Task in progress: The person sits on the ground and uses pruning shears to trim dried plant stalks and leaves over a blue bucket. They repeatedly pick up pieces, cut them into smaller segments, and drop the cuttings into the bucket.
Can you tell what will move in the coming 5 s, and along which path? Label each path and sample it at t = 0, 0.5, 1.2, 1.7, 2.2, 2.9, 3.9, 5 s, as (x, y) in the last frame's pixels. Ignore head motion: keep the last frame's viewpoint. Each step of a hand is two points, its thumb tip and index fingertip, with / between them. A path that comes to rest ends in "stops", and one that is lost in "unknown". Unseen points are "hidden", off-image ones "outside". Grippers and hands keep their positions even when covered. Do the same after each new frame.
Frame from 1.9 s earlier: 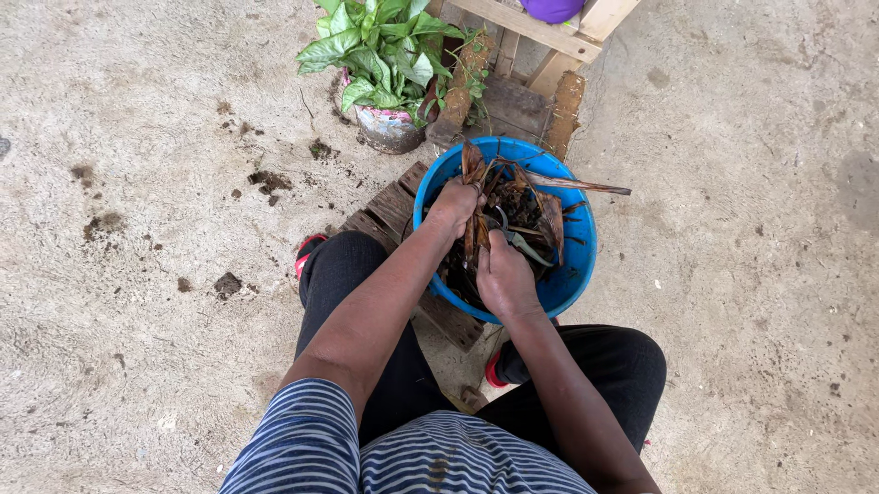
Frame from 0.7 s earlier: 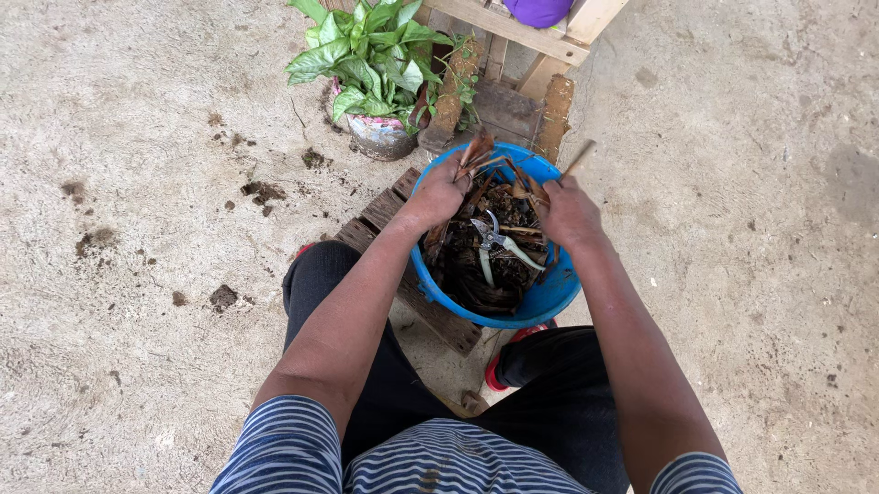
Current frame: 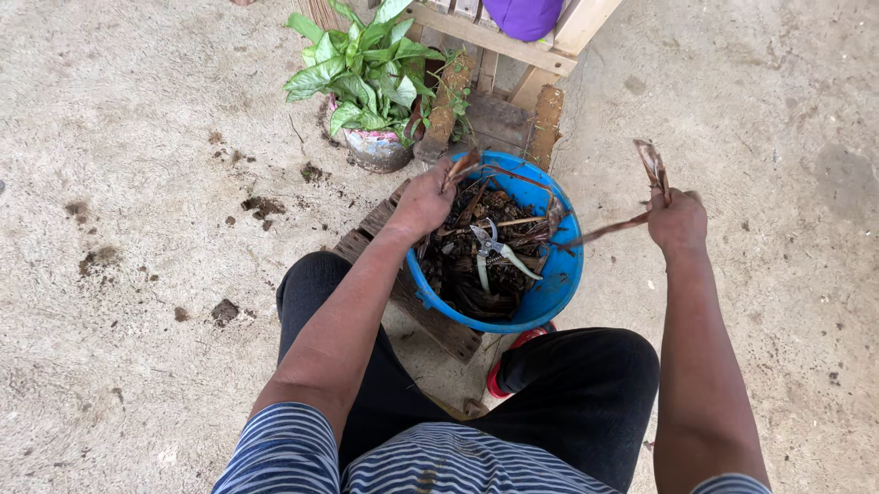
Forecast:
bundle of dried brown leaves and stalks: (446, 185) (443, 177) (466, 185) (426, 160) (418, 159) (393, 145) (487, 198) (444, 182)
small bunch of dried brown stalks: (657, 192) (552, 210) (540, 173) (530, 206) (647, 210) (566, 205) hidden hidden
left hand: (451, 186)/(453, 163) (446, 170)/(437, 151) (494, 183)/(496, 175) (428, 141)/(433, 141) (418, 137)/(423, 141) (389, 124)/(396, 122) (505, 195)/(506, 166) (417, 138)/(428, 145)
right hand: (653, 187)/(659, 202) (550, 206)/(562, 198) (524, 165)/(522, 165) (518, 206)/(520, 189) (634, 198)/(640, 188) (578, 206)/(577, 202) (514, 177)/(502, 168) (706, 173)/(689, 181)

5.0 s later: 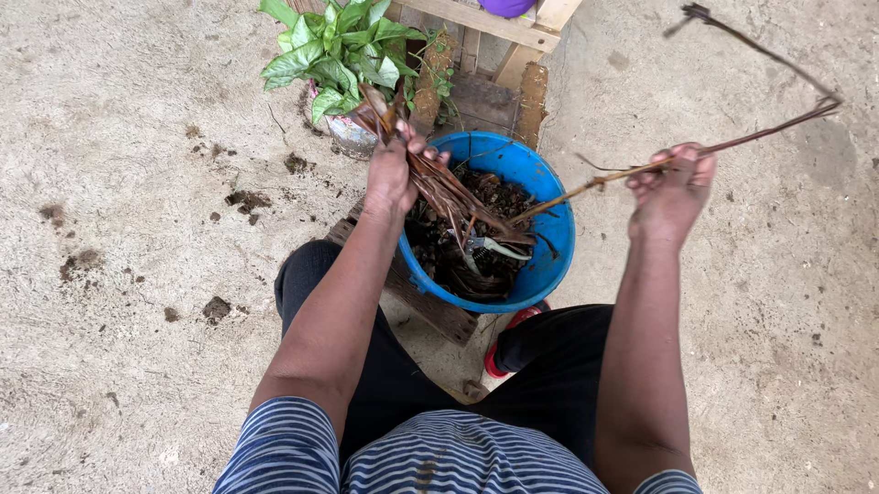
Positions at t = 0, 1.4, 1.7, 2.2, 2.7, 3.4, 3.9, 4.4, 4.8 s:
bundle of dried brown leaves and stalks: (429, 172) (483, 194) (467, 181) (450, 172) (475, 192) (460, 177) (468, 191) stops
long thin bent dried stalk: (687, 155) (554, 185) (558, 183) (522, 226) (553, 199) (572, 194) (523, 223) (555, 197) (797, 210)
left hand: (398, 128)/(409, 134) (507, 221)/(506, 165) (468, 186)/(464, 171) (458, 177)/(449, 161) (503, 218)/(490, 178) (480, 167)/(481, 156) (485, 181)/(486, 157) (492, 182)/(490, 175) (471, 166)/(478, 175)
right hand: (689, 145)/(673, 154) (530, 189)/(539, 188) (535, 174)/(532, 175) (522, 224)/(525, 226) (522, 200)/(540, 193) (537, 172)/(538, 161) (492, 165)/(486, 167) (531, 157)/(533, 138) (839, 146)/(838, 120)

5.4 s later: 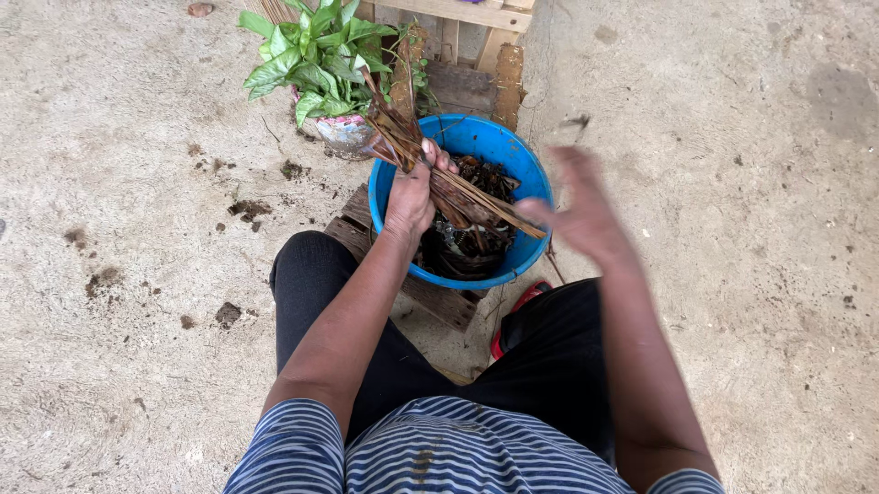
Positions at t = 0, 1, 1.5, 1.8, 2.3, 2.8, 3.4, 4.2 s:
pruning shears with pale handles: (463, 213) (463, 213) (463, 213) (463, 213) (462, 198) (472, 165) (482, 177) (497, 196)
bundle of dried brown leaves and stalks: (433, 172) (454, 182) (420, 169) (418, 160) (433, 164) (437, 173) (418, 172) (432, 190)
left hand: (430, 140)/(436, 156) (484, 196)/(484, 167) (434, 154)/(435, 147) (434, 154)/(432, 145) (458, 163)/(447, 159) (464, 178)/(460, 176) (438, 159)/(439, 155) (457, 185)/(457, 187)
right hand: (519, 207)/(556, 148) (476, 148)/(474, 124) (484, 169)/(480, 170) (457, 251)/(476, 216) (476, 217)/(476, 200) (476, 196)/(483, 173) (477, 223)/(492, 185) (494, 209)/(460, 221)

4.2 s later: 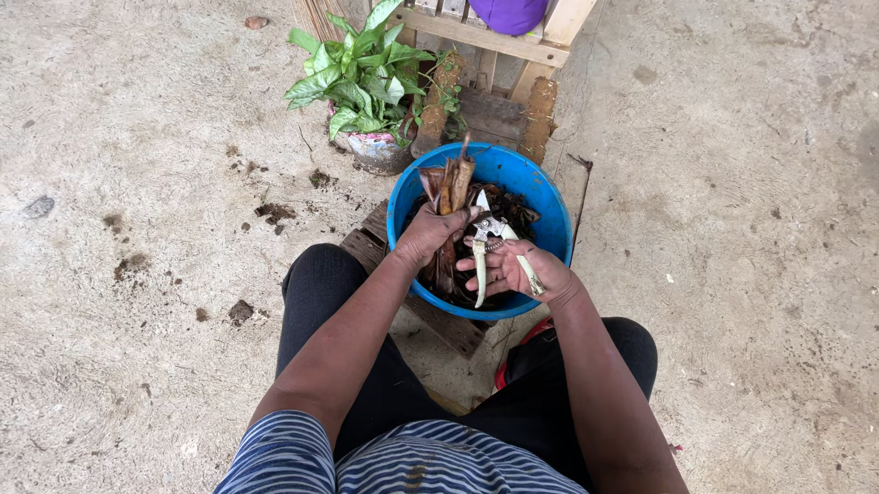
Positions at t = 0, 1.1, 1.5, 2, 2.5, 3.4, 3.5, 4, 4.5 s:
pruning shears with pale handles: (494, 242) (519, 236) (520, 240) (516, 236) (519, 234) (516, 231) (518, 236) stops
bundle of dried brown leaves and stalks: (448, 213) (444, 210) (454, 226) (457, 227) (448, 216) (460, 225) (454, 220) (456, 225) (460, 234)
left hand: (473, 212)/(473, 213) (463, 197)/(468, 218) (480, 224)/(475, 250) (480, 231)/(476, 252) (466, 201)/(458, 225) (485, 242)/(483, 227) (479, 223)/(473, 235) (480, 218)/(475, 237) (490, 225)/(490, 239)
right hand: (504, 241)/(471, 247) (499, 260)/(520, 219) (503, 267)/(516, 220) (507, 261)/(515, 241) (505, 266)/(521, 228) (501, 255)/(515, 236) (503, 264)/(516, 240) (499, 265)/(501, 242) (496, 267)/(508, 236)

